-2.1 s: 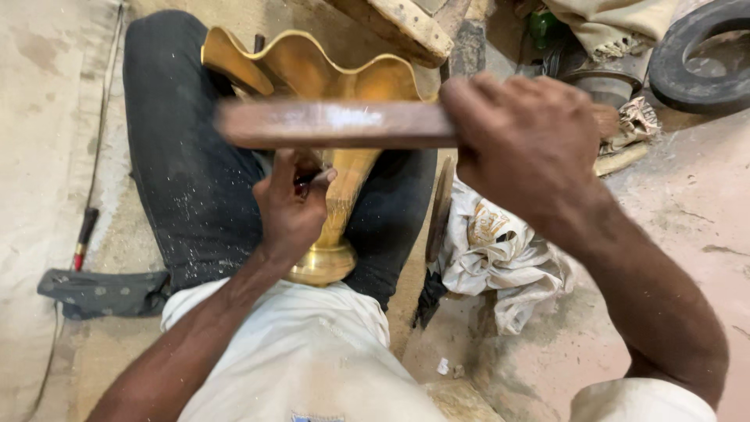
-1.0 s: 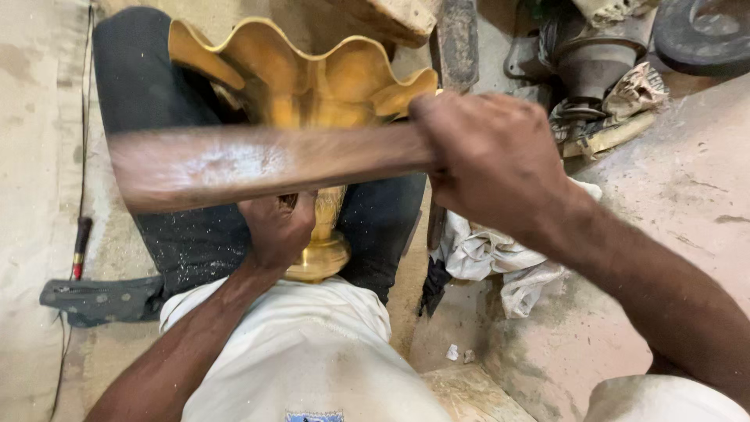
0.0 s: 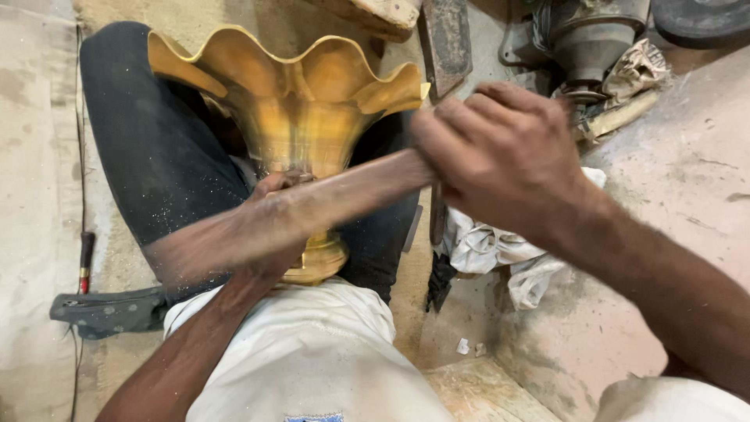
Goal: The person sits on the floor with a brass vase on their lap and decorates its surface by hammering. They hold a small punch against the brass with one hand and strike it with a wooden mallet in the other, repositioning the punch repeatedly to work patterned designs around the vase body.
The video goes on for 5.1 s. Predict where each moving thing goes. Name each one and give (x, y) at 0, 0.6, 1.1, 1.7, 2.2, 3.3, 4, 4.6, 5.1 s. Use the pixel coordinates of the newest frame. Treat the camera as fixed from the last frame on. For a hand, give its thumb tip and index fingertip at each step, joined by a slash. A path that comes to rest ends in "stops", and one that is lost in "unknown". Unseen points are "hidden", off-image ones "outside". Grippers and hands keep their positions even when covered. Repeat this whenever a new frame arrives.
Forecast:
small red-tipped punch: hidden (164, 193) (284, 124) (368, 123) (368, 120) (374, 127) (376, 137) (377, 149) (372, 152)
flat wooden mallet stick: (334, 199) (479, 66) (387, 73) (440, 105) (429, 104) (478, 126) (474, 154) (452, 157) (474, 186)
left hand: (308, 191)/(312, 194) (196, 197)/(152, 176) (308, 151)/(296, 108) (357, 143)/(381, 104) (344, 134)/(374, 107) (339, 145)/(379, 118) (340, 152)/(380, 128) (348, 164)/(380, 136) (338, 161)/(376, 146)
right hand: (417, 146)/(422, 120) (412, 98)/(422, 81) (384, 140)/(419, 99) (424, 163)/(457, 155) (460, 155)/(460, 130) (454, 171)/(478, 137) (445, 178)/(467, 157) (457, 200)/(466, 191) (450, 213)/(468, 213)

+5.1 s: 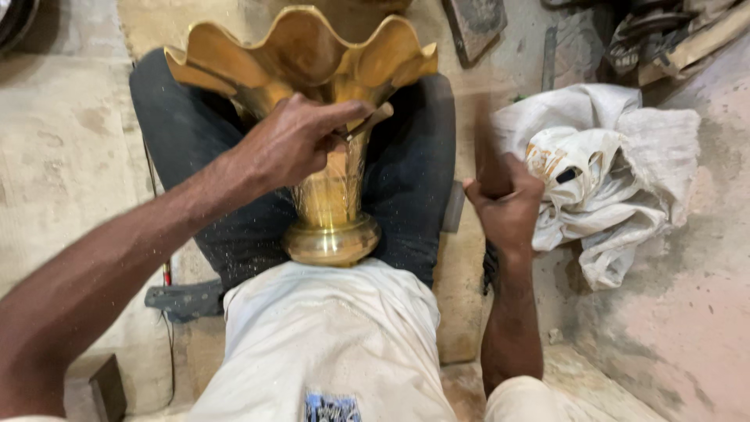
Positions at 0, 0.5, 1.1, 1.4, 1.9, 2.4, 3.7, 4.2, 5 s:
small red-tipped punch: (364, 124) (362, 132) (354, 141) (353, 144) (349, 149) (341, 156) (331, 166) (335, 170) (337, 148)
flat wooden mallet stick: (490, 147) (510, 160) (437, 160) (453, 161) (471, 174) (491, 186) (463, 209) (504, 209) (476, 193)
left hand: (332, 139)/(365, 117) (335, 148)/(368, 122) (327, 151)/(363, 126) (321, 150)/(362, 127) (317, 156)/(358, 135) (311, 164)/(354, 144) (302, 170)/(350, 155) (306, 171)/(352, 161) (312, 160)/(350, 138)
right hand: (466, 180)/(486, 177) (462, 187)/(480, 182) (465, 205)/(468, 197) (462, 205)/(470, 194) (450, 204)/(465, 199) (440, 202)/(455, 196) (445, 204)/(460, 196) (443, 203)/(449, 202) (437, 197)/(450, 199)

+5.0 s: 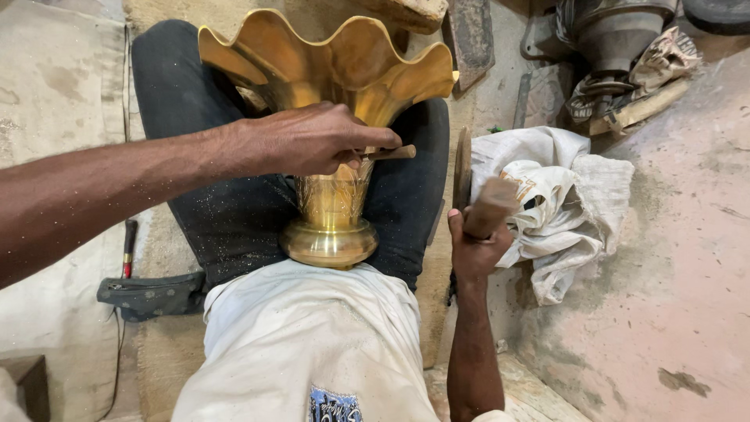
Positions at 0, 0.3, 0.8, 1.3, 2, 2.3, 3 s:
small red-tipped punch: (386, 154) (390, 162) (385, 165) (380, 173) hidden hidden outside
flat wooden mallet stick: (490, 209) (520, 204) (517, 213) (504, 226) (471, 197) (501, 141) (486, 37)
left hand: (359, 161)/(400, 146) (359, 160)/(401, 150) (358, 166)/(399, 156) (348, 169)/(395, 169) (313, 104)/(355, 91) unknown
right hand: (454, 209)/(466, 212) (454, 212)/(465, 209) (457, 216)/(469, 214) (455, 220)/(464, 218) (442, 222)/(454, 221) (449, 172)/(465, 150) (431, 118)/(455, 72)

